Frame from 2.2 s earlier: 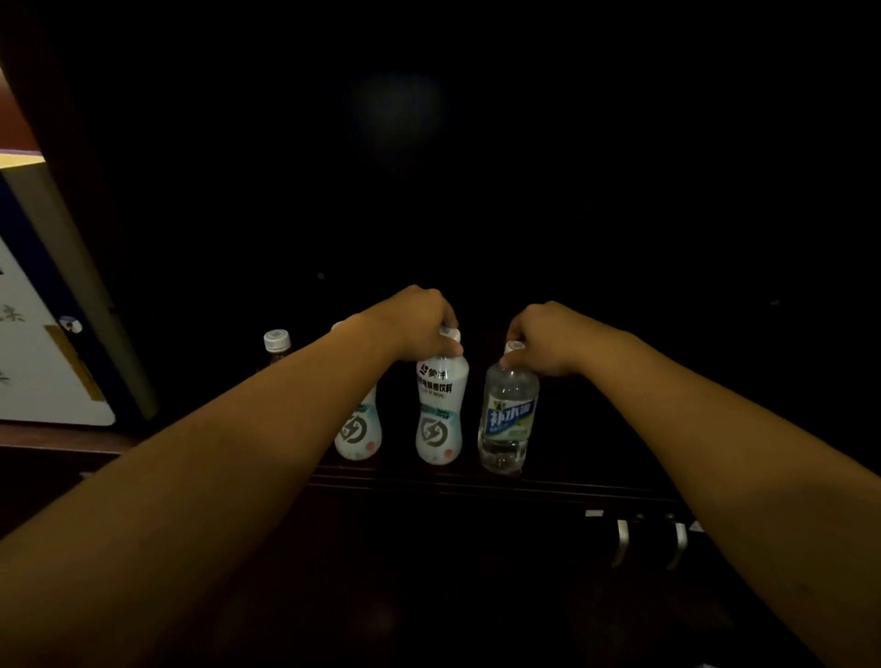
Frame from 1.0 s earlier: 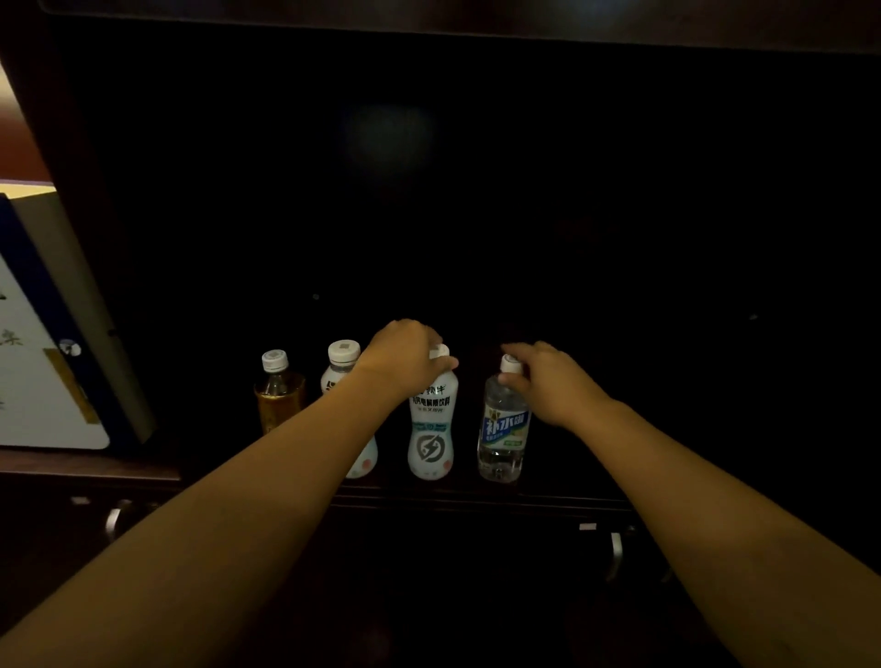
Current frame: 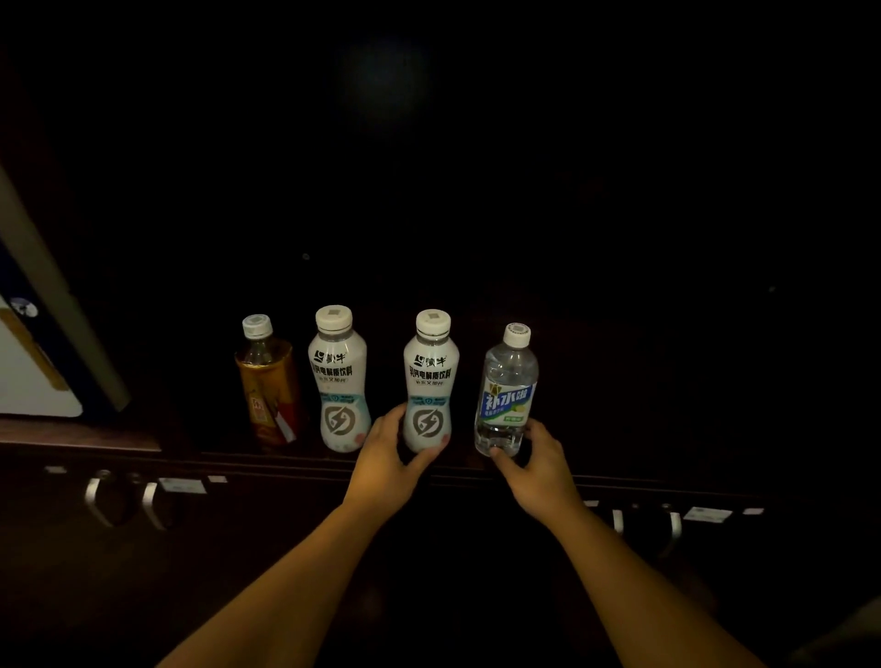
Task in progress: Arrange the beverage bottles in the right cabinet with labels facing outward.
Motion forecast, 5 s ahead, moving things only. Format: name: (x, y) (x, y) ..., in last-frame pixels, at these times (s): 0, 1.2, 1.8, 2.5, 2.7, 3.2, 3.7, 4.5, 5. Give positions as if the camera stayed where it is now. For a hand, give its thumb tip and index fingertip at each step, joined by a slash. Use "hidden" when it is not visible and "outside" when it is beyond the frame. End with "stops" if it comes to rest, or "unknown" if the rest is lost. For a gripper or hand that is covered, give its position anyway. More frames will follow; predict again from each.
amber tea bottle: (268, 384) (268, 384) (217, 383) (255, 379) (261, 376) (265, 386) (268, 388) (275, 385) (292, 383)
white bottle with teal label: (339, 380) (339, 380) (328, 380) (335, 379) (338, 379) (344, 384) (345, 385) (350, 381) (360, 380)
white bottle with teal label: (429, 381) (429, 383) (429, 383) (429, 383) (429, 383) (429, 383) (429, 383) (429, 383) (411, 381)
clear bottle with blue label: (507, 393) (481, 390) (481, 390) (481, 390) (481, 390) (481, 390) (481, 390) (480, 387) (461, 386)
left hand: (443, 445)/(415, 403) (406, 479)/(395, 427) (294, 450)/(234, 387) (297, 434)/(263, 388) (314, 425)/(272, 387) (311, 432)/(270, 396) (318, 449)/(250, 393) (352, 446)/(280, 380) (364, 443)/(289, 379)
right hand: (492, 450)/(512, 420) (454, 469)/(499, 425) (333, 444)/(379, 390) (330, 440)/(359, 392) (332, 439)/(361, 391) (332, 444)/(365, 395) (384, 454)/(412, 427) (426, 441)/(483, 388) (408, 439)/(468, 387)

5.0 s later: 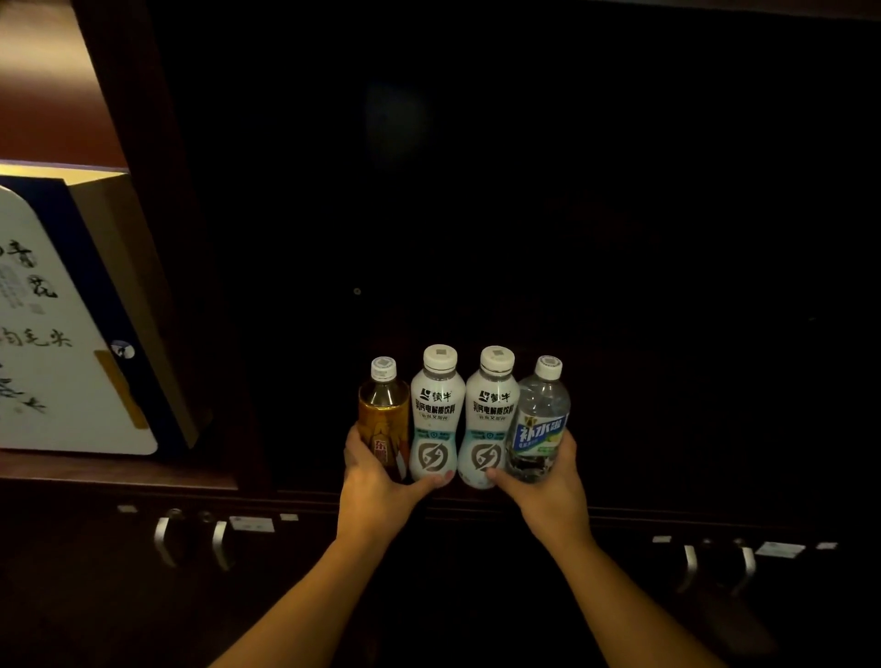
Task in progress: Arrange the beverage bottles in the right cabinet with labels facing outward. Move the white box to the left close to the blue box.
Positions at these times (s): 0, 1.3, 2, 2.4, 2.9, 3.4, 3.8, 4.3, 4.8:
white floral tea box: (74, 317) (74, 317) (74, 317) (74, 317) (103, 311) (106, 311) (84, 312) (55, 306) (61, 306)
left hand: (452, 481)/(368, 416) (358, 494)/(348, 463) (15, 557)/outside outside (17, 433)/outside (3, 427)/outside outside outside outside
right hand: (487, 476)/(541, 422) (455, 492)/(479, 477) (166, 528)/(180, 526) (127, 460)/(178, 423) (147, 436)/(190, 420) (147, 433)/(184, 418) (129, 432)/(166, 417) (101, 424)/(127, 411) (85, 417)/(113, 409)

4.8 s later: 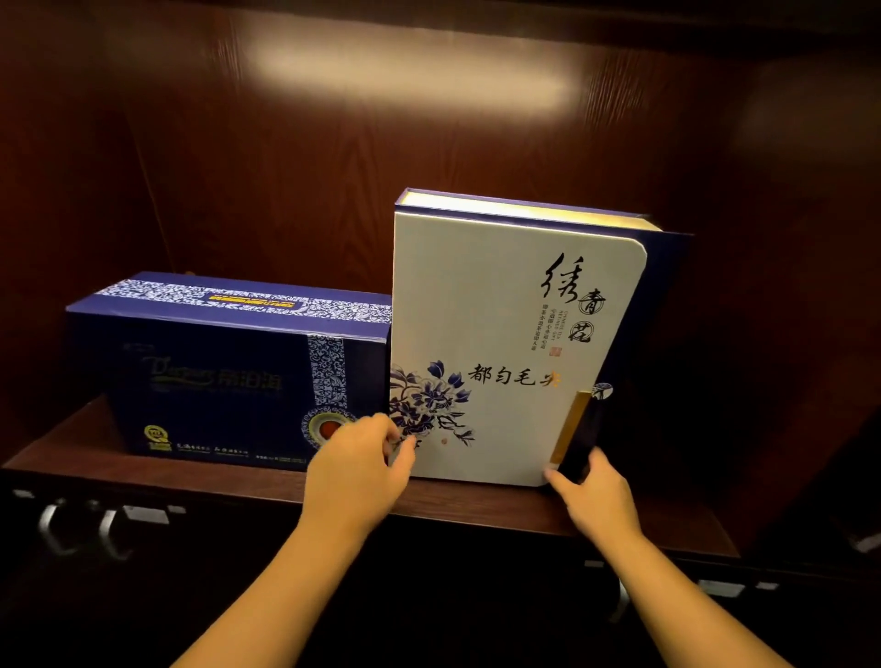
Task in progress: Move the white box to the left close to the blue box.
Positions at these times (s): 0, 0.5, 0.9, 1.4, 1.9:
left hand: (412, 440)/(395, 438) (395, 354)/(383, 318) (388, 352)/(384, 319) (387, 352)/(383, 315) (387, 365)/(378, 319)
right hand: (548, 465)/(567, 457) (543, 466)/(565, 459) (543, 468)/(567, 469) (542, 468)/(568, 471) (552, 477)/(575, 492)

